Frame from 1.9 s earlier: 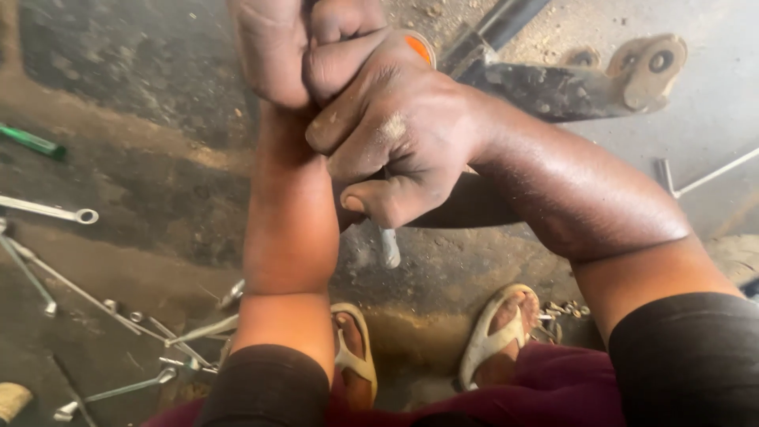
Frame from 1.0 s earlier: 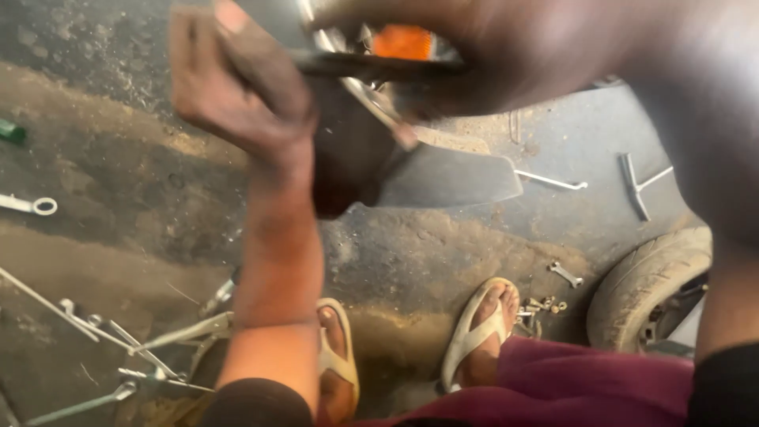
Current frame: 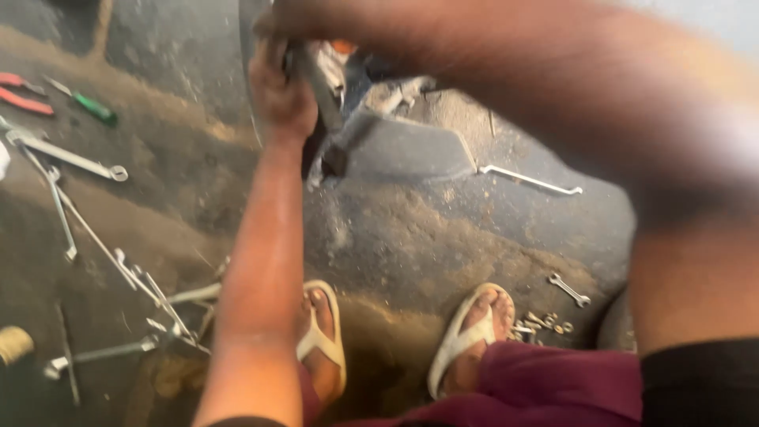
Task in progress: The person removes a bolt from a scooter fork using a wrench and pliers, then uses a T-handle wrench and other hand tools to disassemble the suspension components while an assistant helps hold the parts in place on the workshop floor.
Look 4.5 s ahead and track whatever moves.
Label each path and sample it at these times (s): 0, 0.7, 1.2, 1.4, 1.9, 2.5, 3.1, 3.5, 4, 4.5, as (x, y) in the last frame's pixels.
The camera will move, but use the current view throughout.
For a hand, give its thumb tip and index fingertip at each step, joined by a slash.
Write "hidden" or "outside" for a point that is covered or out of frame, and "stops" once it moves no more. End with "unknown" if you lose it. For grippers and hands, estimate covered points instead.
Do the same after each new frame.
steel T-handle socket wrench: (308, 71) (291, 53) (295, 65) (310, 52) (321, 58) (311, 38) (297, 64) (310, 73) (318, 74) (261, 63)
left hand: (302, 46)/(302, 32) (319, 46)/(322, 34) (319, 52)/(325, 44) (320, 55)/(314, 29) (326, 45)/(327, 38) (332, 47)/(335, 51) (331, 56)/(328, 45) (331, 78)/(334, 53) (341, 83)/(341, 82) (312, 55)/(318, 66)
right hand: (255, 62)/(274, 59) (298, 61)/(296, 44) (307, 43)/(325, 34) (356, 76)/(357, 68) (339, 66)/(302, 44) (296, 29)/(323, 30) (311, 59)/(288, 62) (328, 90)/(294, 78) (298, 122)/(320, 23) (249, 59)/(208, 21)

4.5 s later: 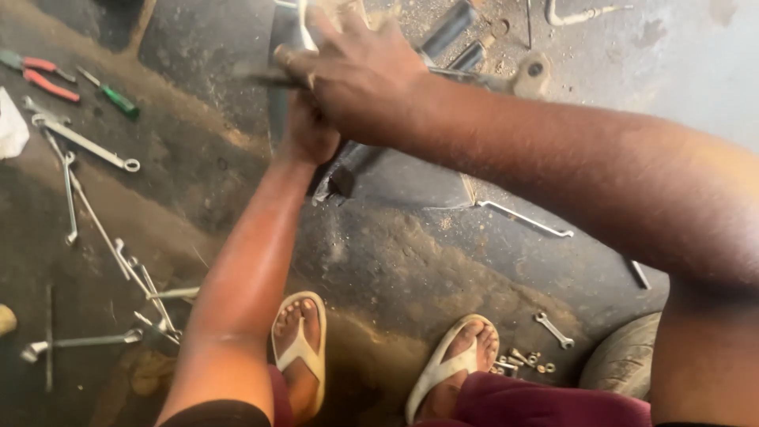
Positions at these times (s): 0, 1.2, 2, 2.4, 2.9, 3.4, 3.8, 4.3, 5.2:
steel T-handle socket wrench: (302, 83) (282, 62) (295, 29) (299, 57) (294, 34) (298, 19) (323, 65) (332, 86) (333, 46)
left hand: (349, 82)/(352, 92) (321, 79)/(313, 65) (322, 52)/(335, 38) (337, 67)/(337, 57) (317, 49)/(332, 28) (334, 50)/(347, 37) (333, 73)/(332, 50) (347, 69)/(348, 56) (346, 55)/(348, 43)
right hand: (295, 79)/(265, 41) (292, 76)/(301, 50) (308, 43)/(292, 19) (323, 61)/(306, 49) (288, 12)/outside (303, 38)/(306, 12) (321, 77)/(303, 52) (321, 52)/(326, 58) (363, 50)/(363, 12)

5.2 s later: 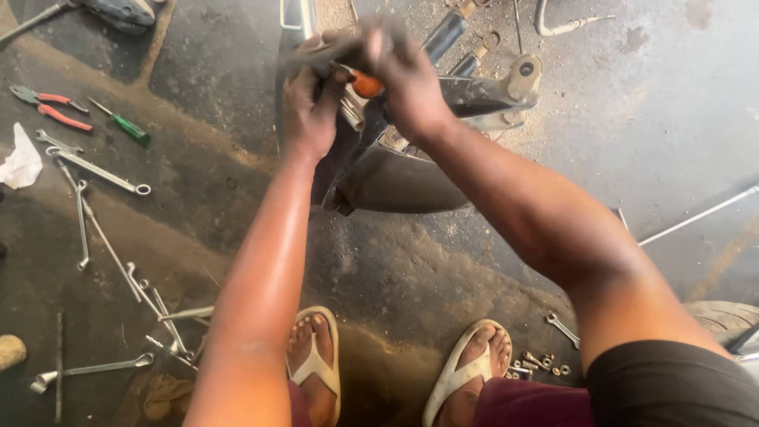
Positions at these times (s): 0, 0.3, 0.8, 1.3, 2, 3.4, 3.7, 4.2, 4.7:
steel T-handle socket wrench: (328, 65) (297, 78) (340, 90) (341, 66) hidden (344, 73) (317, 59) (243, 82) (291, 163)
scooter fork with fender and orange reflector: (375, 126) (375, 126) (375, 126) (375, 126) (375, 126) (386, 133) (385, 130) (382, 131) (386, 147)
left hand: (341, 73)/(342, 62) (369, 99)/(359, 74) (358, 93)/(359, 84) (355, 78)/(354, 79) (363, 106)/(351, 69) (379, 91)/(355, 73) (338, 56)/(335, 53) (236, 83)/(196, 54) (330, 152)/(321, 144)
right hand: (356, 67)/(355, 32) (294, 103)/(282, 95) (321, 57)/(324, 51) (331, 96)/(315, 93) (325, 84)/(313, 78) (390, 117)/(380, 109) (379, 113)/(373, 105) (372, 120)/(367, 110) (367, 134)/(365, 121)

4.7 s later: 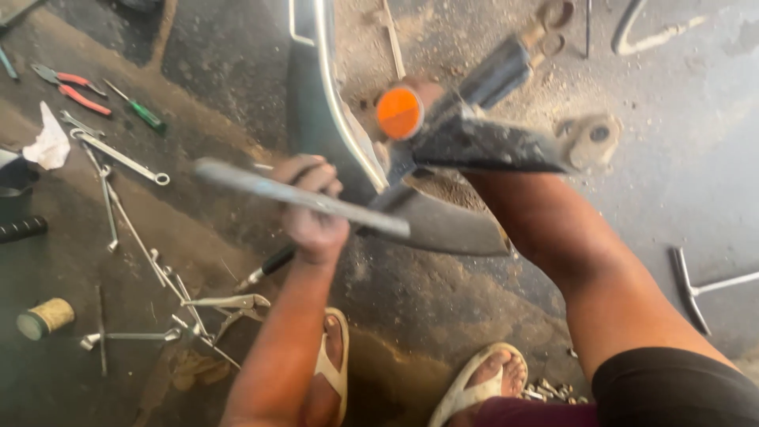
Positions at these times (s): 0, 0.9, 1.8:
steel T-handle socket wrench: (296, 192) (323, 179) (513, 360)
scooter fork with fender and orange reflector: (403, 154) (400, 161) (431, 181)
left hand: (339, 175)/(331, 165) (338, 168)/(321, 142) (418, 206)/(371, 158)
right hand: (386, 132)/(384, 118) (590, 293)/(593, 290) (489, 228)/(504, 195)

